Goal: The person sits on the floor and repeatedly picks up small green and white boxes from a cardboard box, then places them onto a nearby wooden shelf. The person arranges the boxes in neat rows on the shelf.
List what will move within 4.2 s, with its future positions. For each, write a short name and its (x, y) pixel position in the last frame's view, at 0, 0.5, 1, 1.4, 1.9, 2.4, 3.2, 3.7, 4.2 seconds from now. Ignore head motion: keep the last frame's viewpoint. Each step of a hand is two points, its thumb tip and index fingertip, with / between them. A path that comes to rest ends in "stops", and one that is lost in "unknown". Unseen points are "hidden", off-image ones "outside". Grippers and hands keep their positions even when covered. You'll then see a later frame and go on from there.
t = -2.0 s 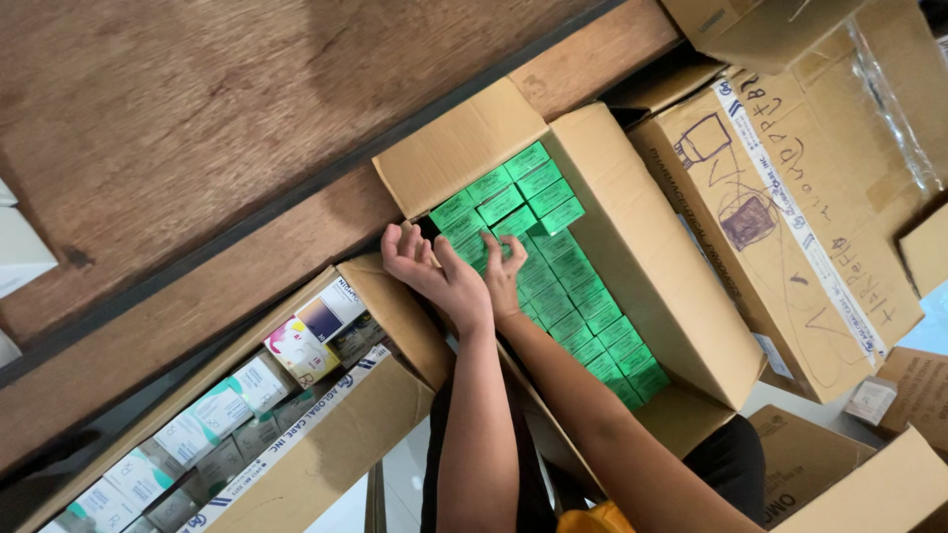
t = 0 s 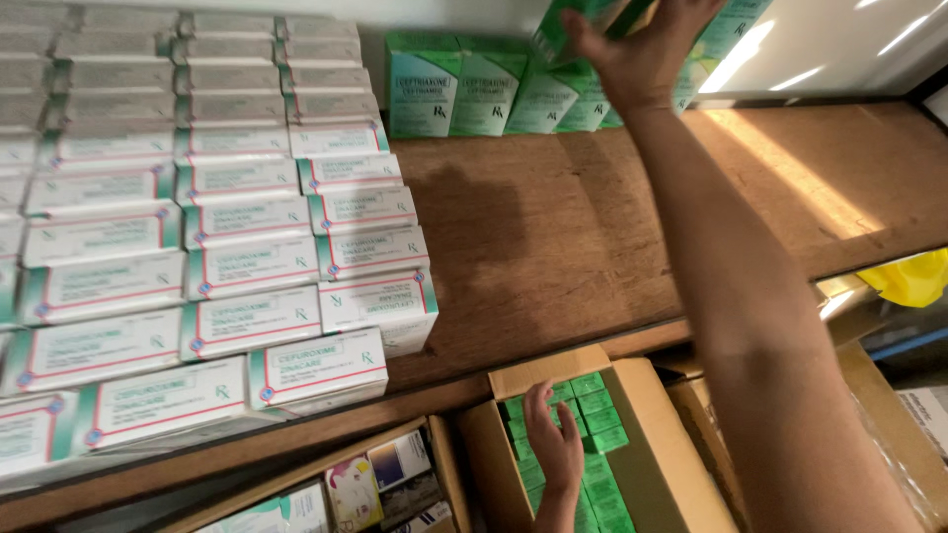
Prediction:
green medicine box: hidden (619, 458) (576, 437) (558, 431) (585, 438) (580, 430) hidden hidden hidden
green medicine box: hidden (645, 459) (593, 498) (577, 475) (621, 458) (621, 458) hidden hidden hidden
green medicine box: hidden hidden hidden hidden hidden hidden hidden (641, 29) (653, 11)
green medicine box: (733, 25) (733, 25) (733, 25) (733, 25) (733, 25) (733, 25) (733, 25) (733, 25) (703, 3)
left hand: (560, 401)/(550, 380) (596, 428)/(614, 415) (551, 427)/(560, 423) (539, 425)/(547, 419) (569, 427)/(575, 426) (566, 421)/(540, 407) (572, 407)/(558, 394) (579, 408)/(567, 397) (582, 402)/(568, 394)

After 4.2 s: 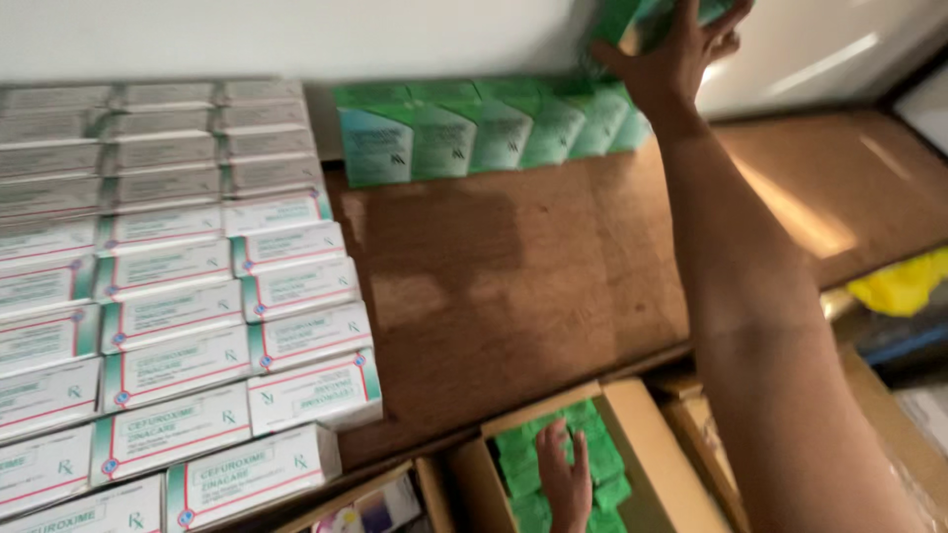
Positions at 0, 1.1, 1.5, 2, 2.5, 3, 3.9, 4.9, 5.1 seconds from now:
green medicine box: (622, 22) (685, 136) (674, 136) (729, 508) (604, 465) (596, 445) hidden hidden hidden
green medicine box: (667, 18) (678, 112) (666, 105) (737, 459) outside (623, 509) hidden hidden hidden
green medicine box: (600, 118) (600, 118) (600, 118) (600, 118) (600, 118) (600, 118) (600, 118) (600, 118) (565, 109)
green medicine box: (634, 121) (634, 121) (634, 121) hidden hidden hidden hidden (637, 75) (603, 89)
left hand: (578, 428)/(564, 418) (586, 432)/(578, 418) (589, 421)/(583, 407) (599, 457)/(602, 422) (612, 477)/(592, 450) (605, 467)/(578, 431) (595, 457)/(579, 443) (577, 416)/(575, 407) (581, 414)/(580, 410)
right hand: (612, 56)/outside (733, 109)/(720, 107) (711, 117)/(698, 122) outside/(755, 499) outside (605, 520)/(637, 493) (554, 522)/(614, 502) (581, 82)/(606, 47) (567, 95)/(621, 47)

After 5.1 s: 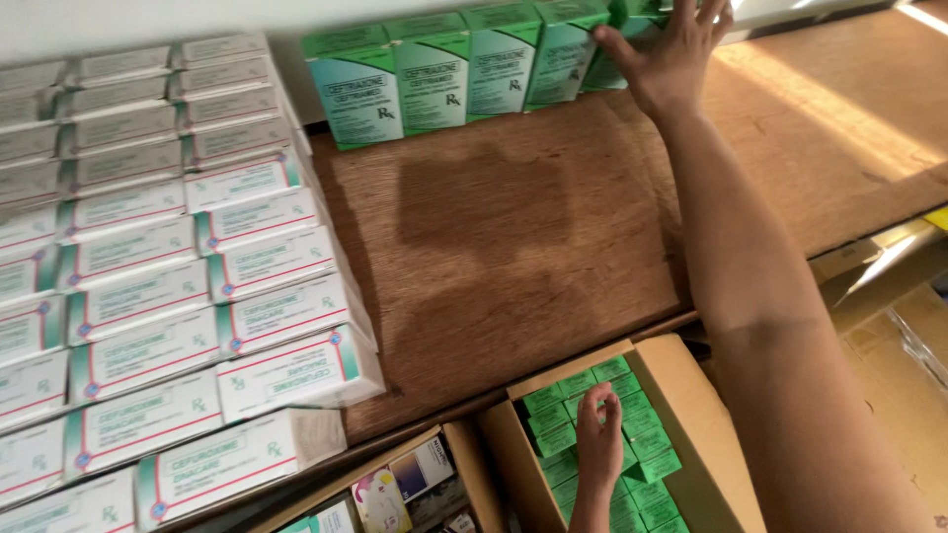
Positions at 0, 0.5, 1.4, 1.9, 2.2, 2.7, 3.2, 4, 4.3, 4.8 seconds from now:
green medicine box: (610, 52) (645, 58) (561, 401) (537, 387) (590, 408) (623, 514) (597, 463) hidden hidden hidden
green medicine box: (659, 22) (702, 34) (648, 509) (580, 434) hidden hidden hidden hidden hidden hidden
green medicine box: (501, 61) (501, 61) (501, 61) (501, 61) (501, 61) (501, 61) (501, 61) (501, 61) (493, 61) (753, 406)
green medicine box: (563, 53) (563, 53) (563, 53) (563, 53) (563, 53) (563, 53) (563, 53) (563, 53) (553, 44) (776, 351)
left hand: (613, 394)/(610, 386) (610, 387)/(606, 375) (552, 415)/(556, 398) (525, 406)/(530, 388) (585, 418)/(560, 389) (573, 405)/(560, 390) (556, 402)/(555, 391) (554, 385)/(564, 367) (555, 379)/(567, 365) (573, 414)/(571, 368)
right hand: (603, 33)/outside (650, 44)/(699, 16) (649, 520)/(673, 492) (539, 467)/(546, 426) (611, 463)/(658, 422) (623, 530)/(623, 497) (566, 496)/(582, 458) (516, 119)/(557, 25) (496, 74)/outside (783, 404)/(846, 378)

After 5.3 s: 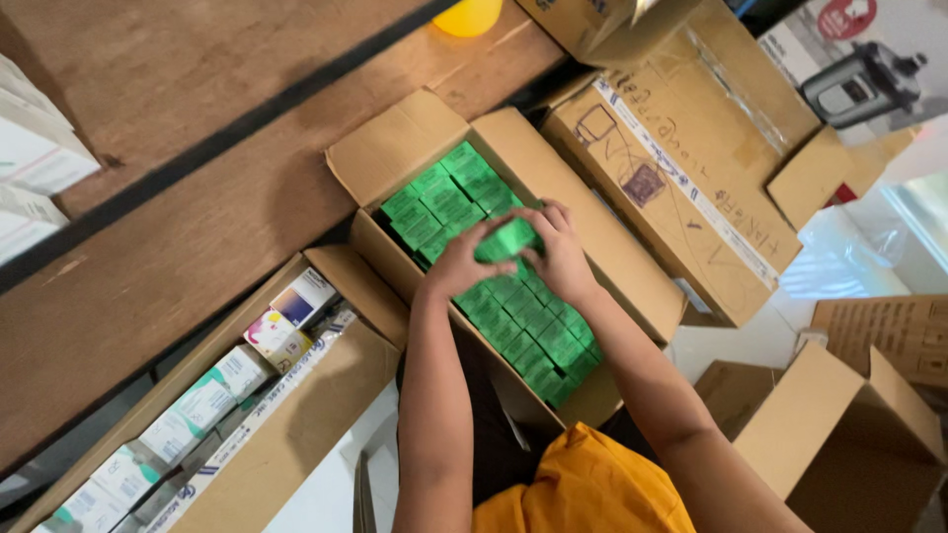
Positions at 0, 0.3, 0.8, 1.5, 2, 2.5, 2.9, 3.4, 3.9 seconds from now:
green medicine box: (501, 244) (451, 206) (449, 214) (513, 245) (461, 282) (449, 279) (449, 279) (449, 279) hidden
green medicine box: (514, 234) (506, 263) (505, 277) hidden hidden hidden hidden hidden hidden
left hand: (517, 269)/(506, 210) (475, 219)/(446, 189) (466, 223)/(437, 210) (510, 274)/(492, 232) (440, 237)/(419, 230) (393, 233)/(386, 246) (389, 226)/(376, 240) (392, 225)/(372, 231) (422, 96)/(361, 1)
right hand: (521, 253)/(518, 210) (516, 281)/(512, 247) (491, 294)/(501, 265) (490, 272)/(529, 232) (453, 309)/(478, 274) (465, 304)/(476, 286) (474, 299)/(481, 280) (485, 322)/(488, 303) (448, 193)/(452, 163)

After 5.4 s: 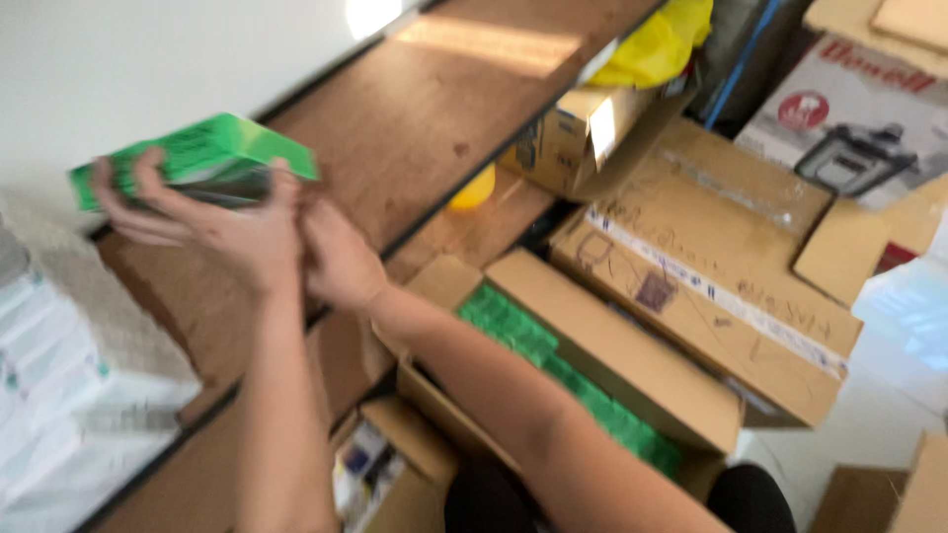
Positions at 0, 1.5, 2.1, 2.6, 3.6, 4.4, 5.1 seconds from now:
green medicine box: (185, 170) (552, 391) (541, 384) hidden hidden hidden hidden
green medicine box: (222, 148) (576, 370) (576, 359) hidden hidden hidden hidden
left hand: (275, 166)/(160, 151) (553, 412)/(543, 385) (543, 401)/(545, 370) (566, 415)/(553, 391) (621, 438)/(614, 425) (654, 510)/(648, 490) outside
right hand: (294, 255)/(294, 199) (576, 365)/(588, 366) (615, 385)/(611, 385) (601, 424)/(598, 413) (559, 505)/(555, 484) (577, 499)/(577, 461) (438, 532)/(439, 479)

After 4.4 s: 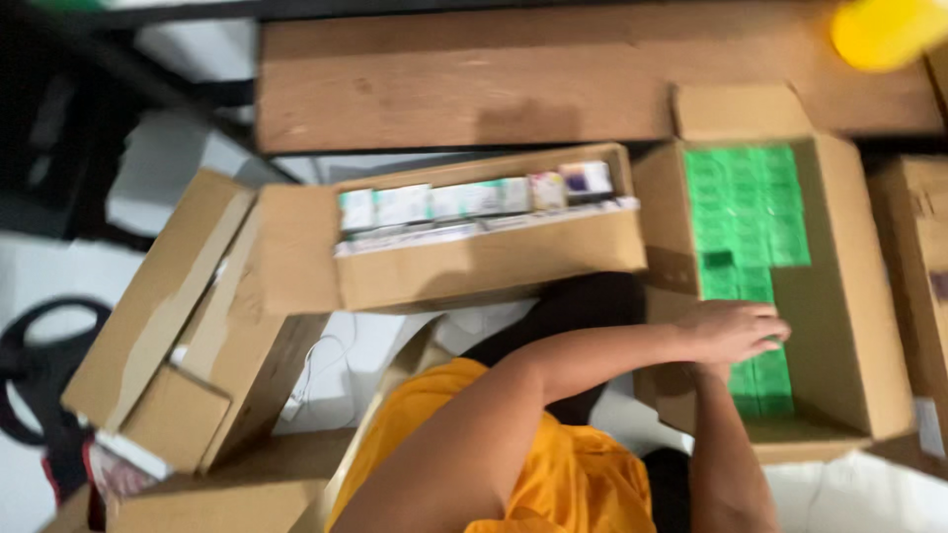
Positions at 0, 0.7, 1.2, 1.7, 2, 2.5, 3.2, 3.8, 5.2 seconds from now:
white medicine box: hidden hidden outside outside outside outside outside (560, 11) (704, 259)
white medicine box: hidden hidden outside outside outside outside outside outside (702, 275)
left hand: (775, 341)/(778, 330) (698, 13)/outside outside outside outside outside outside (591, 29)/outside (695, 225)/(687, 213)
right hand: (672, 317)/(694, 297) (709, 168)/(763, 123) outside outside outside outside outside outside (687, 288)/(726, 264)

